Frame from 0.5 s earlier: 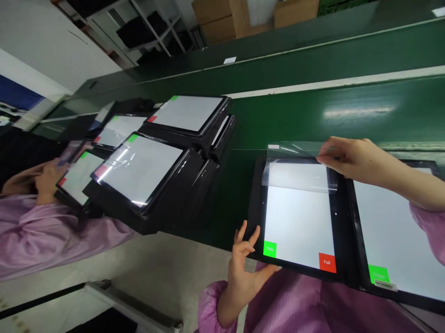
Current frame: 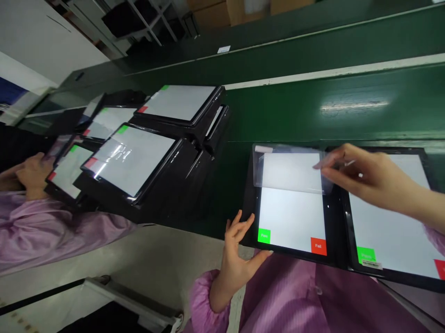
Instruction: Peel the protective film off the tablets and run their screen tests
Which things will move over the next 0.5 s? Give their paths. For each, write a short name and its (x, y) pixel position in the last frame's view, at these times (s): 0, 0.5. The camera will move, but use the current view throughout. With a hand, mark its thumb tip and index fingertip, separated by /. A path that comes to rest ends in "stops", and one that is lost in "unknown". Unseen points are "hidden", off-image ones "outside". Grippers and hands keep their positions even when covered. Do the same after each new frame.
clear protective film: (291, 170) (288, 200)
left hand: (269, 248)/(246, 226) (258, 252)/(260, 233)

